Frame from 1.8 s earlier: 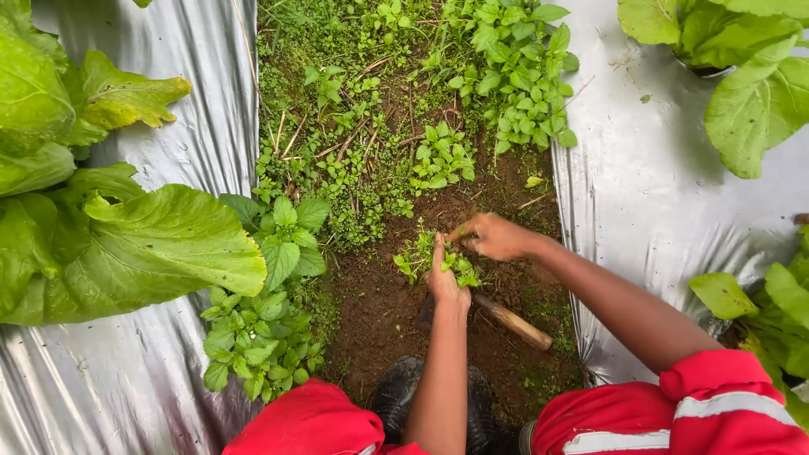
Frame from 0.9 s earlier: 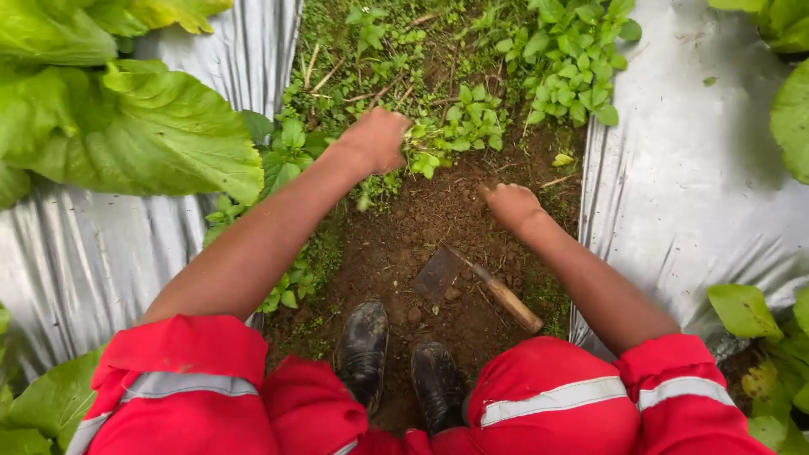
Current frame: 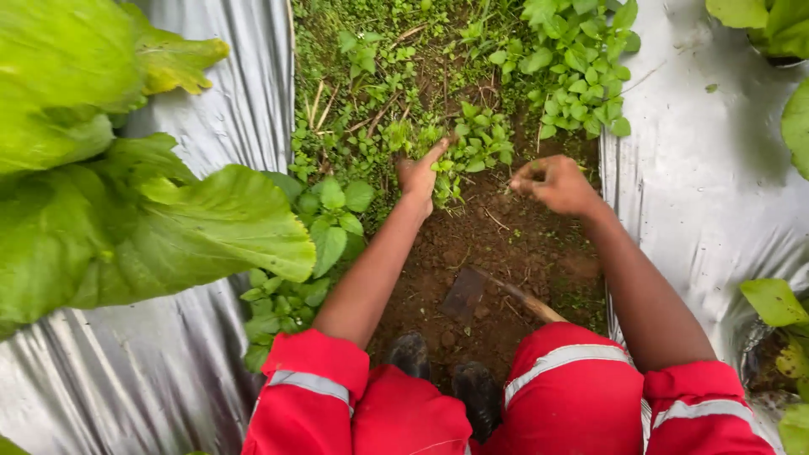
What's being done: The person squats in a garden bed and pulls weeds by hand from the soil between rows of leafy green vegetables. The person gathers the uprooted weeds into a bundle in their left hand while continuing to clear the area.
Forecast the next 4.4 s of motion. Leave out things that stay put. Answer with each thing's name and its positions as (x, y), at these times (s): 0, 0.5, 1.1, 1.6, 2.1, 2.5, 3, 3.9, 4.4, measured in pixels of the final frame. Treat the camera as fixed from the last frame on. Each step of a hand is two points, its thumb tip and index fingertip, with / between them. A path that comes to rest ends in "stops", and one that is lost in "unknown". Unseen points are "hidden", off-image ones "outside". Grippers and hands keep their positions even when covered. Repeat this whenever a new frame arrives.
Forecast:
bundle of green weeds and dry stalks: (430, 158) (434, 178) (467, 130) (451, 206) (444, 236) (435, 244) stops
left hand: (448, 141)/(424, 160) (445, 147)/(447, 179) (458, 147)/(450, 111) (471, 172)/(439, 198) (450, 210)/(447, 229) (445, 221)/(416, 249) (447, 229)/(417, 252) stops
right hand: (515, 189)/(517, 189) (463, 171)/(466, 172) (483, 174)/(494, 158) (483, 167)/(486, 160) (529, 133)/(534, 134) (462, 215)/(458, 208) (471, 179)/(474, 171) (471, 160)/(473, 157) (472, 157)/(479, 163)

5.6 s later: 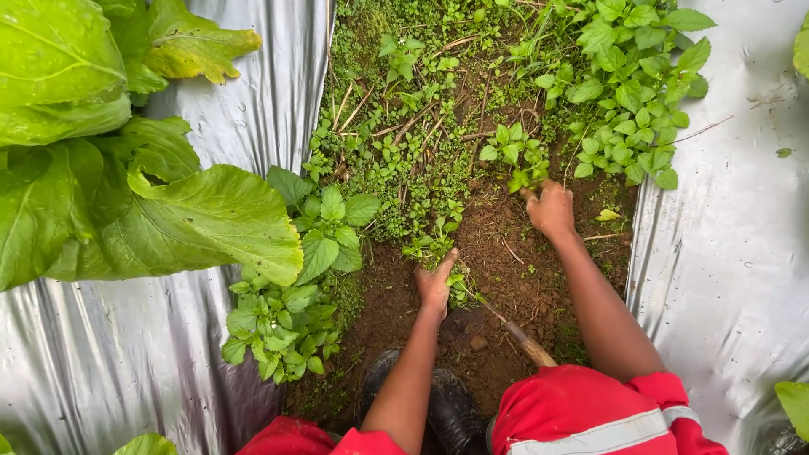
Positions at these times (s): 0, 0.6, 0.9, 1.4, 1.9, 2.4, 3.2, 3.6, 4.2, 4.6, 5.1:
bundle of green weeds and dry stalks: (444, 265) (442, 263) (434, 263) (437, 262) (439, 263) (454, 249) (446, 260) stops
left hand: (459, 249)/(424, 266) (453, 244)/(423, 267) (442, 254)/(432, 257) (450, 254)/(429, 266) (455, 261)/(437, 263) (459, 235)/(460, 243) (459, 250)/(430, 266) (458, 244)/(422, 266) stops
right hand: (518, 195)/(536, 190) (498, 179)/(499, 177) (449, 275)/(440, 256) (525, 190)/(518, 186) (551, 215)/(552, 214) (482, 255)/(476, 252) (541, 177)/(542, 177) (536, 175)/(535, 169) (538, 171)/(533, 165) (524, 171)/(519, 160) (521, 169)/(526, 175)

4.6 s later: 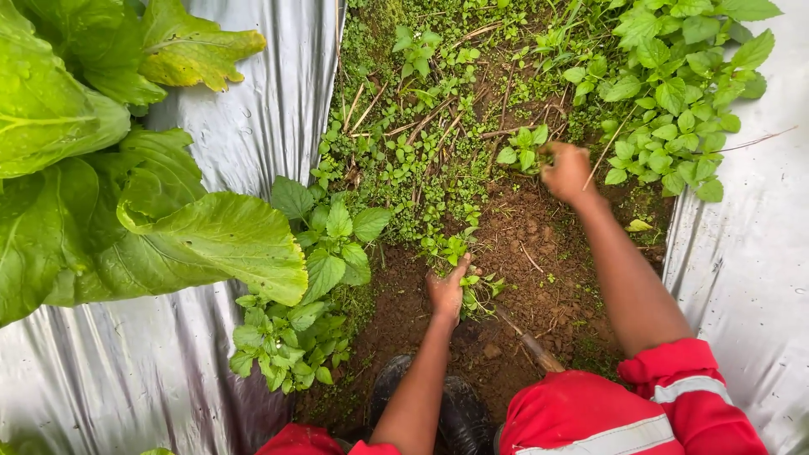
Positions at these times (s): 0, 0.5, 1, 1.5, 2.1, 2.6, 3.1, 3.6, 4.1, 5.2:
left hand: (469, 253)/(431, 271) (474, 251)/(433, 272) (473, 252)/(432, 272) (469, 258)/(432, 276) (472, 256)/(432, 275) (470, 259)/(430, 279) (471, 256)/(430, 274) (465, 254)/(451, 267) (473, 258)/(445, 272) (473, 246)/(455, 262)
right hand: (543, 174)/(539, 161) (541, 170)/(545, 176) (570, 117)/(567, 117) (519, 173)/(528, 163) (538, 149)/(548, 137) (531, 164)/(523, 152) (532, 172)/(529, 165) (489, 252)/(482, 240) (521, 193)/(523, 191) (485, 258)/(466, 247)

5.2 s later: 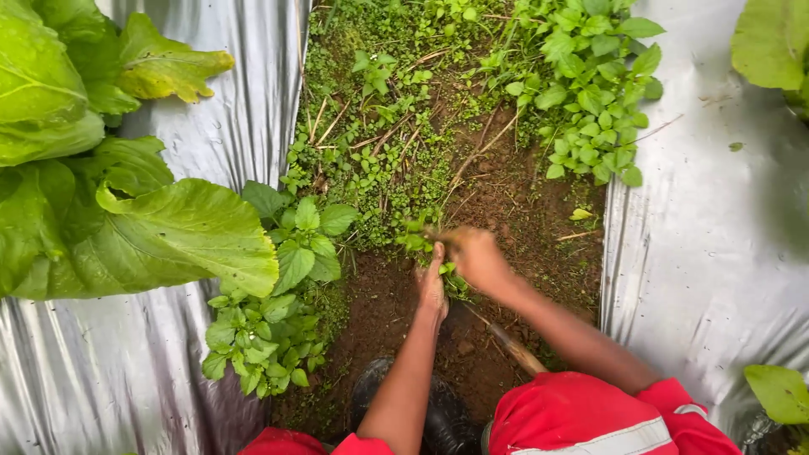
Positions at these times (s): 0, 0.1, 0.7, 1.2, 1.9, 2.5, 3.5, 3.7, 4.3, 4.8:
bundle of green weeds and dry stalks: (437, 259) (431, 258) (426, 265) (415, 271) (416, 266) (425, 271) (422, 284) (420, 283) (421, 284) (413, 287)
left hand: (442, 241)/(428, 262) (434, 243)/(439, 249) (437, 248)/(430, 256) (420, 258)/(415, 267) (412, 248)/(419, 249) (435, 267)/(433, 261) (426, 263)/(425, 275) (423, 265)/(426, 271) (421, 270)/(423, 272) (417, 270)/(411, 280)
right hand: (454, 250)/(436, 241) (445, 277)/(434, 254) (478, 218)/(459, 208) (470, 175)/(465, 171) (428, 267)/(415, 247) (453, 255)/(445, 257) (389, 169)/(359, 135) (387, 183)/(359, 154) (436, 177)/(391, 175) (433, 194)/(401, 174)

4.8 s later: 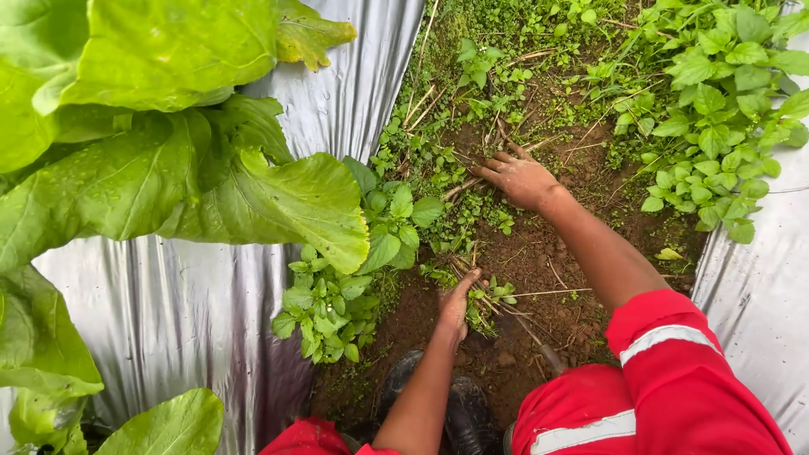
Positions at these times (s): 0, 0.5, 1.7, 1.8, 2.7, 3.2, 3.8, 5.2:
bundle of green weeds and dry stalks: (470, 286) (468, 283) (490, 270) (490, 267) (503, 271) (515, 241) (520, 256) (483, 279)
left hand: (480, 271)/(468, 278) (472, 267)/(462, 277) (478, 253)/(475, 258) (493, 253)/(476, 261) (513, 267)/(503, 261) (540, 234)/(472, 232) (539, 267)/(482, 242) (494, 270)/(456, 280)
right hand: (509, 198)/(480, 171) (516, 189)/(514, 184) (507, 271)/(506, 247) (495, 282)/(498, 244) (550, 221)/(540, 213) (543, 279)/(526, 238) (567, 241)/(565, 240) (495, 131)/(506, 116)

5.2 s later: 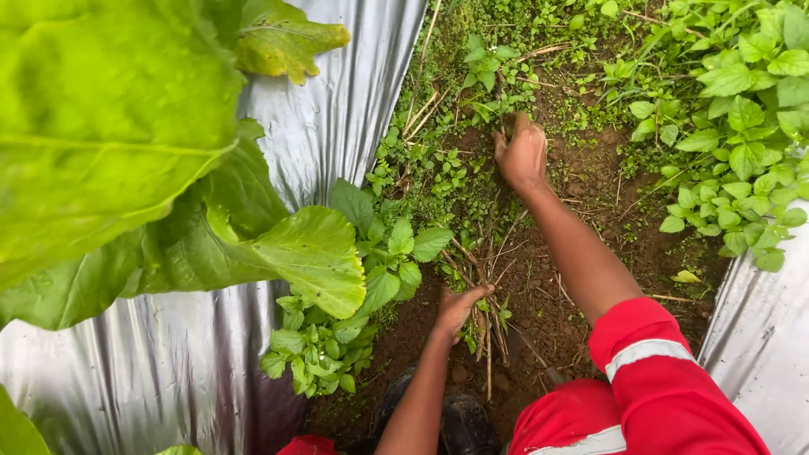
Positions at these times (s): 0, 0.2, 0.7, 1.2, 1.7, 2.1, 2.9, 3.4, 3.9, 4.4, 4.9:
left hand: (493, 288)/(453, 292) (490, 292)/(463, 296) (492, 288)/(447, 285) (490, 289)/(454, 289) (488, 288)/(463, 289) (489, 288)/(455, 287) (493, 288)/(447, 283) (502, 289)/(461, 285) (484, 279)/(457, 279) (466, 281)/(452, 279) (476, 280)/(470, 276)
right hand: (496, 136)/(508, 119) (489, 142)/(504, 128) (569, 74)/(556, 71) (510, 105)/(493, 67) (507, 144)/(495, 124) (432, 172)/(417, 135) (442, 196)/(450, 186) (460, 182)/(475, 181) (505, 288)/(517, 264) (488, 318)/(478, 262) (532, 227)/(515, 219)

